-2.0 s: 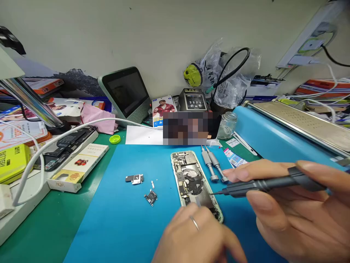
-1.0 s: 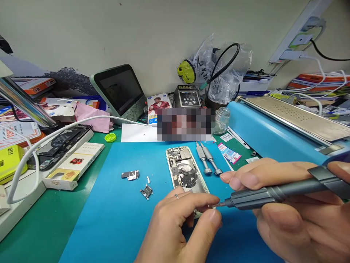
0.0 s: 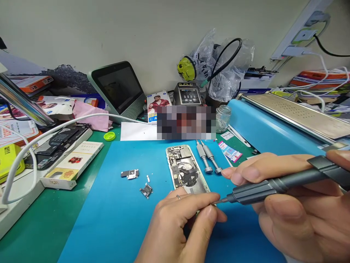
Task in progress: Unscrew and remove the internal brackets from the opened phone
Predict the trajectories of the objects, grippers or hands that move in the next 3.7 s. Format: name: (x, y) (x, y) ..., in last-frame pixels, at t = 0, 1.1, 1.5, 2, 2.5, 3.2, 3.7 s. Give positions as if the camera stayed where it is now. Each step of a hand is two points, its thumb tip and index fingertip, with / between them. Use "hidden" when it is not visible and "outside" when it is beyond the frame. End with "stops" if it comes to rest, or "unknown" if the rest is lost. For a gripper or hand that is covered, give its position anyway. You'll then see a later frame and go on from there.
dark gray precision screwdriver: (283, 184) (277, 183) (276, 182) (275, 181) (275, 181) (271, 179) (269, 178)
left hand: (211, 204)/(228, 200) (210, 206)/(226, 215) (211, 206)/(227, 215) (210, 205)/(227, 219) (210, 205)/(227, 216) (210, 207)/(231, 219) (212, 208)/(233, 215)

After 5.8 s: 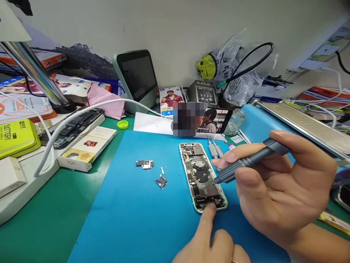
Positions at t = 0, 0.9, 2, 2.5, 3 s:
dark gray precision screwdriver: (249, 163) (220, 179) (216, 183) (217, 184) (216, 186)
left hand: (260, 261)/outside (250, 255)/outside unknown
right hand: (228, 168)/(278, 134) (209, 188)/(231, 160) (208, 192)/(224, 161) (220, 199)/(226, 167) (218, 194)/(224, 169)

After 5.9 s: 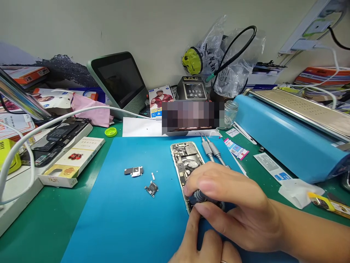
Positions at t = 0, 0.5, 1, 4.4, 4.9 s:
dark gray precision screwdriver: (201, 196) (226, 169) (243, 168) (131, 157) (125, 160)
right hand: (202, 205)/(196, 190) (214, 181)/(245, 143) (230, 172)/(253, 132) (136, 158)/(134, 149) (131, 177)/(134, 167)

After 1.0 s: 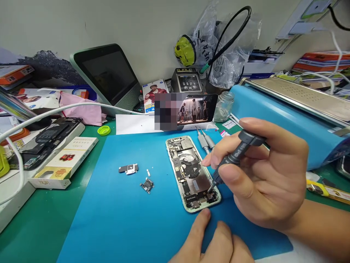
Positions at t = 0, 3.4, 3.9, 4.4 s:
dark gray precision screwdriver: (234, 158) (126, 154) (119, 158) (119, 158)
right hand: (223, 164)/(244, 119) (131, 155)/(128, 146) (125, 175)/(129, 164) (126, 173)/(130, 166)

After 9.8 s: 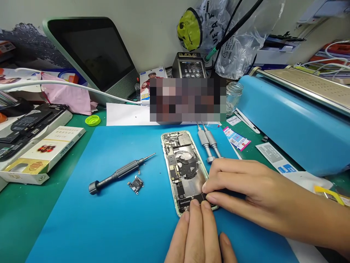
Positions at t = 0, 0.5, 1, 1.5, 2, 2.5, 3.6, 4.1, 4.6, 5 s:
right hand: (209, 194)/(206, 201) (210, 190)/(207, 199) (230, 165)/(228, 172) (227, 189)/(225, 186) (219, 185)/(217, 175) (217, 185)/(214, 171) (220, 178)/(218, 163) (227, 173)/(226, 157) (223, 172)/(221, 155) (226, 170)/(225, 151)

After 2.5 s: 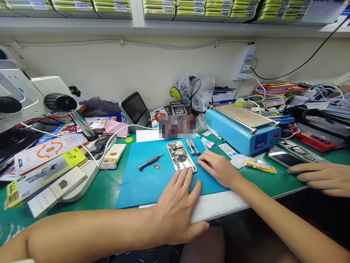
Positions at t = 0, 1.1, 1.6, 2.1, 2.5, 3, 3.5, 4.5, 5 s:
silver-gray precision screwdriver: (194, 146) (194, 146) (194, 146) (194, 146) (195, 146) (194, 143) (202, 143) (220, 142) (219, 141)
silver-gray precision screwdriver: (190, 146) (190, 146) (190, 146) (190, 146) (190, 146) (190, 146) (193, 148) (216, 150) (216, 150)
right hand: (196, 164)/(194, 159) (197, 160)/(196, 154) (199, 158)/(199, 151) (197, 157)/(196, 149) (198, 156)/(197, 148) (193, 155)/(191, 147) (188, 151)/(185, 144) (212, 150)/(218, 139) (210, 152)/(216, 139)

